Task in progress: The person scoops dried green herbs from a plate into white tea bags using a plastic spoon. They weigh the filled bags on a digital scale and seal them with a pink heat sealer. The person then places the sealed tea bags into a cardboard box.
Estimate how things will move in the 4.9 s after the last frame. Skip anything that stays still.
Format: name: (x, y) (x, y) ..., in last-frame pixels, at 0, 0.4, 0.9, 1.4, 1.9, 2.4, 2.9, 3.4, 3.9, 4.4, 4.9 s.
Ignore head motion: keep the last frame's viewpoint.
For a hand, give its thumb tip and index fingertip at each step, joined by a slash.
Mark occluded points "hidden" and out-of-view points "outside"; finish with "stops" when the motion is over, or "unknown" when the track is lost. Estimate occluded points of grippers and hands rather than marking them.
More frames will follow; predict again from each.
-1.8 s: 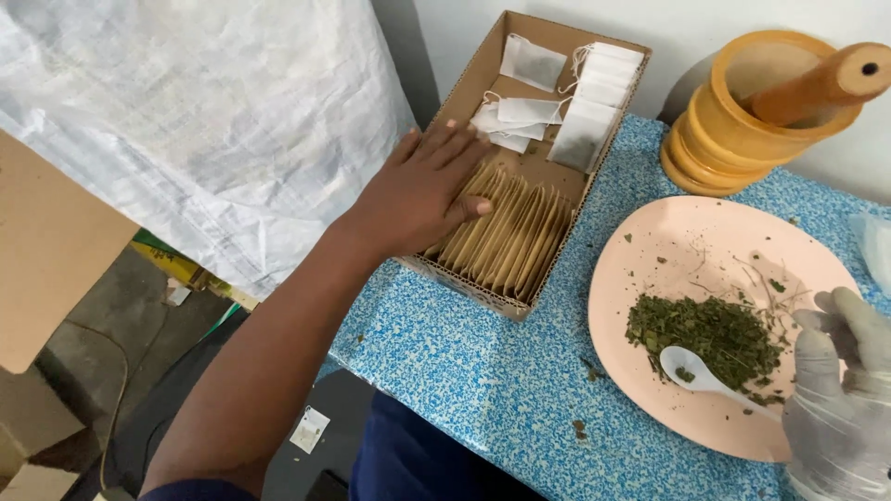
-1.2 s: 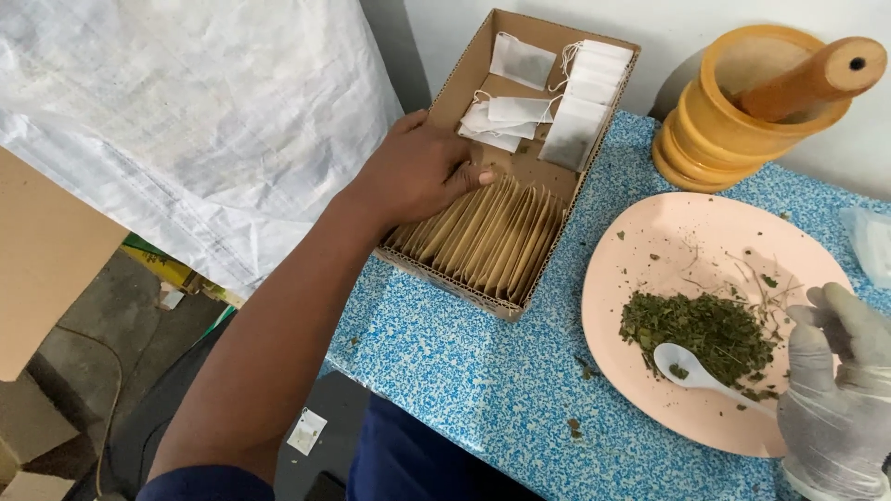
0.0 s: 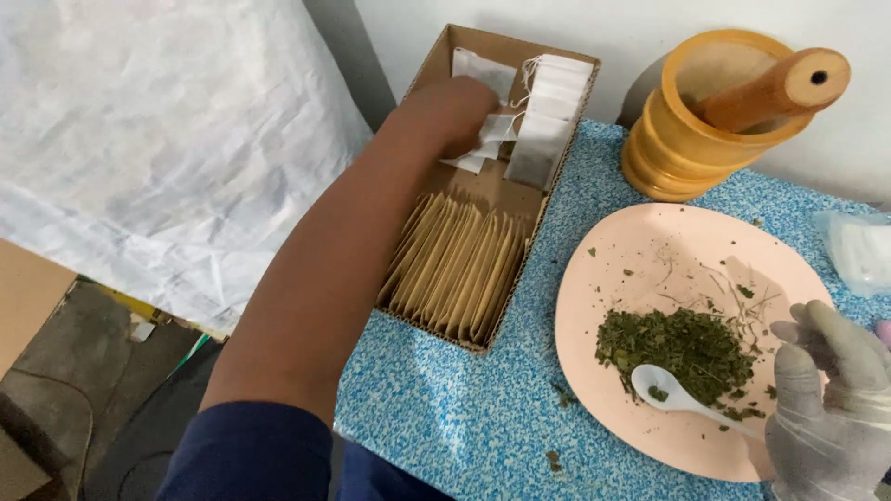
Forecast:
white tea bag with string: (497, 128) (498, 127) (493, 87) (654, 308) (805, 337) (797, 338) (775, 336) (765, 331) (752, 325) (767, 337) (765, 338)
left hand: (468, 137)/(481, 129) (460, 127)/(470, 132) (474, 59)/(493, 61) (657, 268)/(706, 244) (801, 360)/(795, 257) (741, 333)/(738, 305) (740, 342)/(745, 299) (736, 339)/(736, 294) (724, 330)/(725, 293) (721, 335)/(726, 303) (720, 336)/(721, 304)
right hand: (781, 353)/(825, 309) (783, 360)/(823, 308) (792, 347)/(825, 313) (759, 379)/(792, 333) (756, 363)/(782, 334) (771, 346)/(785, 328) (759, 332)/(773, 319) (717, 340)/(766, 315) (739, 336)/(768, 325) (761, 344)/(757, 353) (769, 348)/(794, 324)

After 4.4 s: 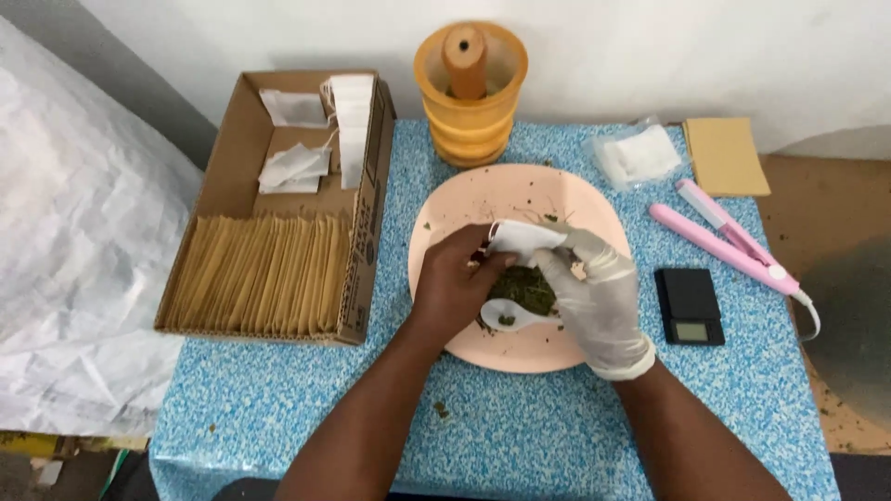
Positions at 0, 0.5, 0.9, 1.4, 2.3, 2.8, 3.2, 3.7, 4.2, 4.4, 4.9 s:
left hand: (510, 252)/(507, 226) (510, 253)/(504, 228) (509, 253)/(506, 227) (510, 260)/(514, 243) (513, 260)/(512, 244) (509, 256)/(503, 226) (510, 255)/(507, 230) stops
right hand: (536, 248)/(533, 255) (540, 248)/(548, 224) (555, 236)/(548, 220) (544, 251)/(543, 232) (543, 251)/(549, 228) (533, 246)/(549, 218) (541, 245)/(552, 212) (538, 254)/(552, 215) (682, 200)/(691, 174) (732, 303)/(748, 269) (708, 345)/(723, 317)

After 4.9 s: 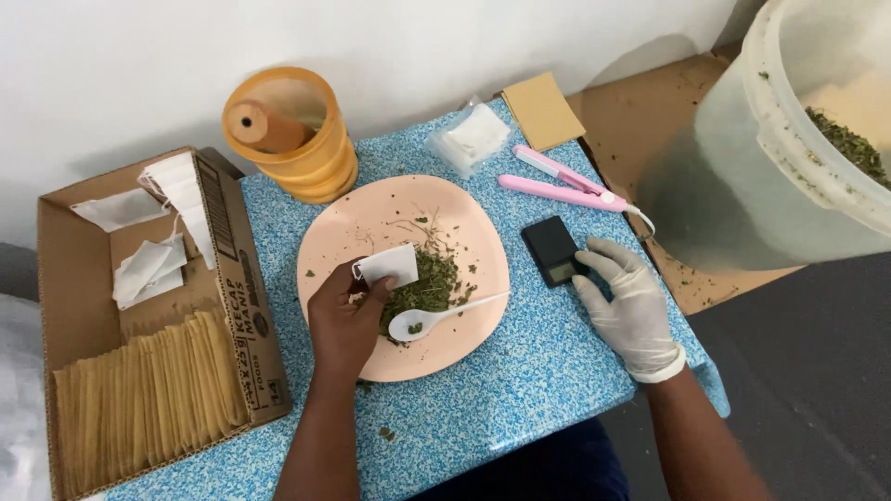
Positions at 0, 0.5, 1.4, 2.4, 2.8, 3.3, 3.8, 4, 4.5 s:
white tea bag with string: (390, 266) (390, 267) (387, 267) (388, 274) (388, 270) (399, 278) (438, 295) (439, 292) (528, 250)
left hand: (390, 280)/(376, 259) (388, 281)/(377, 259) (386, 282)/(379, 268) (377, 278)/(378, 271) (378, 278)/(376, 277) (391, 283)/(385, 280) (433, 300)/(426, 302) (439, 304)/(429, 300) (415, 288)/(414, 273)
right hand: (576, 279)/(578, 252) (575, 278)/(576, 256) (470, 342)/(464, 327) (471, 341)/(466, 324) (471, 342)/(466, 325) (473, 340)/(467, 320) (469, 314)/(475, 269) (457, 312)/(459, 271) (523, 270)/(541, 226)

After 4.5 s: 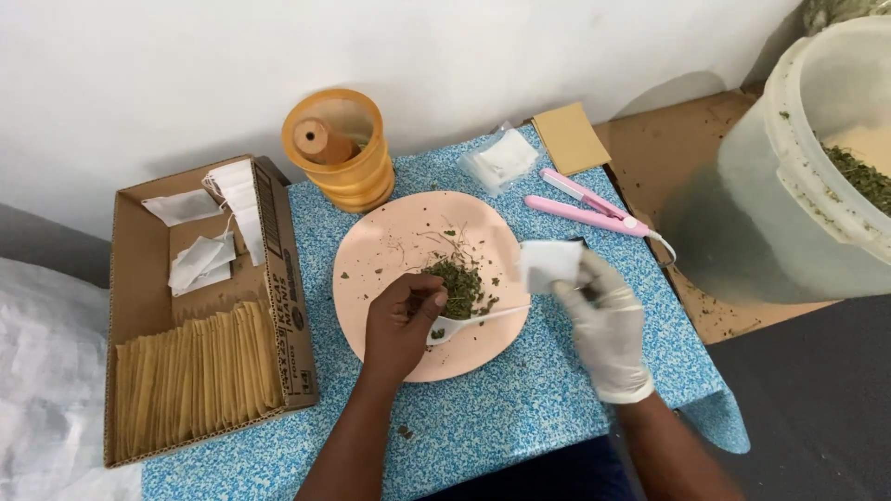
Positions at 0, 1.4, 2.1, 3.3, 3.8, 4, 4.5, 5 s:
white tea bag with string: (550, 266) (556, 287) (542, 296) (585, 249) (575, 251) stops
left hand: (442, 295)/(441, 281) (489, 300)/(487, 274) (523, 296)/(510, 283) (396, 318)/(383, 294) (402, 320)/(390, 296) stops
right hand: (544, 284)/(563, 244) (569, 305)/(569, 266) (548, 316)/(553, 276) (590, 261)/(597, 233) (585, 256)/(598, 237) (615, 250)/(618, 234) stops

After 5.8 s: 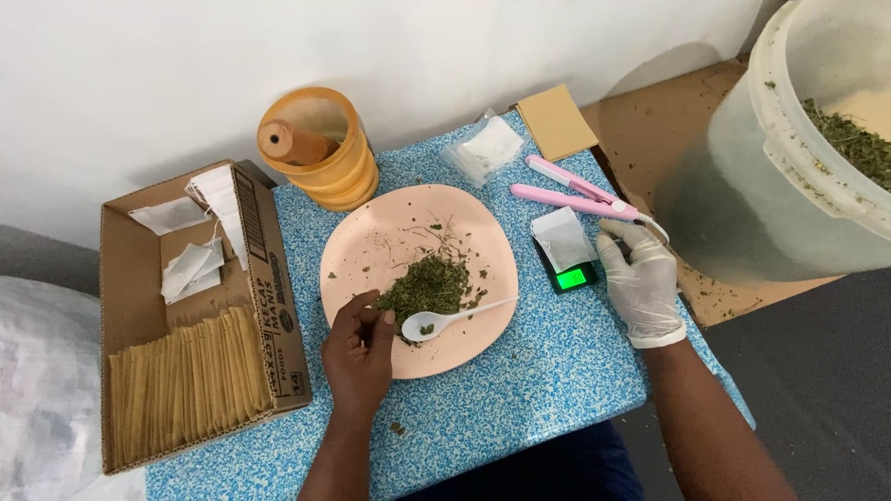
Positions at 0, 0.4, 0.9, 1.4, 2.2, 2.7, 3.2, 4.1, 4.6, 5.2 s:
white tea bag with string: (562, 238) (562, 238) (562, 238) (562, 238) (560, 239) (566, 240) (413, 270) (366, 282) (374, 287) (382, 295)
white plastic spoon: (443, 321) (443, 321) (443, 321) (443, 321) (443, 321) (443, 321) (443, 321) (441, 313) (435, 266) (431, 272)
left hand: (384, 315)/(376, 295) (389, 318)/(377, 296) (388, 319)/(378, 296) (389, 317)/(377, 295) (388, 317)/(378, 295) (376, 319)/(367, 297) (392, 295)/(378, 261) (353, 283)/(351, 299) (358, 292)/(358, 280) (365, 290)/(367, 280)
right hand: (599, 236)/(601, 221) (600, 239)/(599, 222) (596, 240)/(595, 224) (589, 243)/(592, 225) (583, 246)/(588, 224) (589, 246)/(599, 216) (438, 288)/(445, 249) (461, 317)/(461, 304) (459, 275)/(457, 267) (453, 280)/(451, 269)

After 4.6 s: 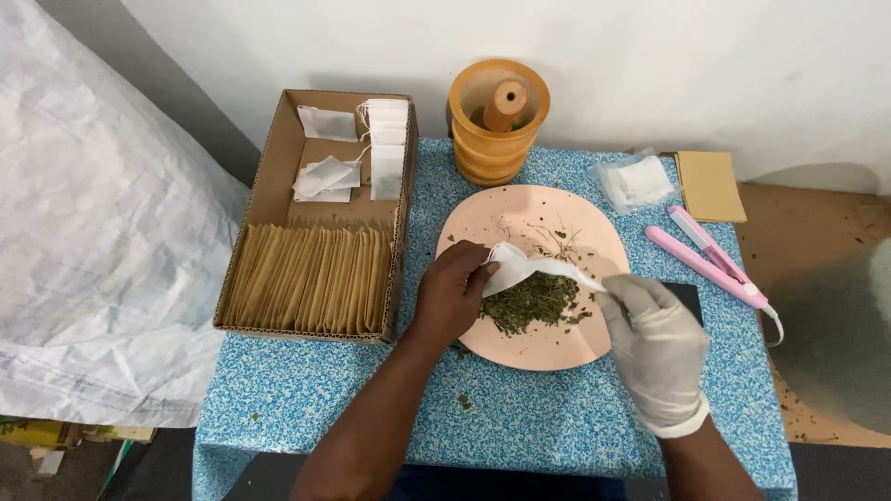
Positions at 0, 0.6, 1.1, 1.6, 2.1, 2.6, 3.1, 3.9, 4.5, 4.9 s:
white tea bag with string: (507, 267) (515, 277) (520, 270) (524, 274) (520, 273) (524, 270) (520, 278) stops
white plastic spoon: (571, 273) (557, 276) (563, 269) (561, 279) (558, 278) (560, 277) (557, 289) stops
right hand: (602, 291)/(606, 283) (588, 293)/(587, 282) (592, 283)/(591, 277) (582, 289)/(578, 285) (582, 286)/(578, 282) (579, 285)/(575, 278) (567, 292)/(565, 287) (565, 295)/(565, 284) stops

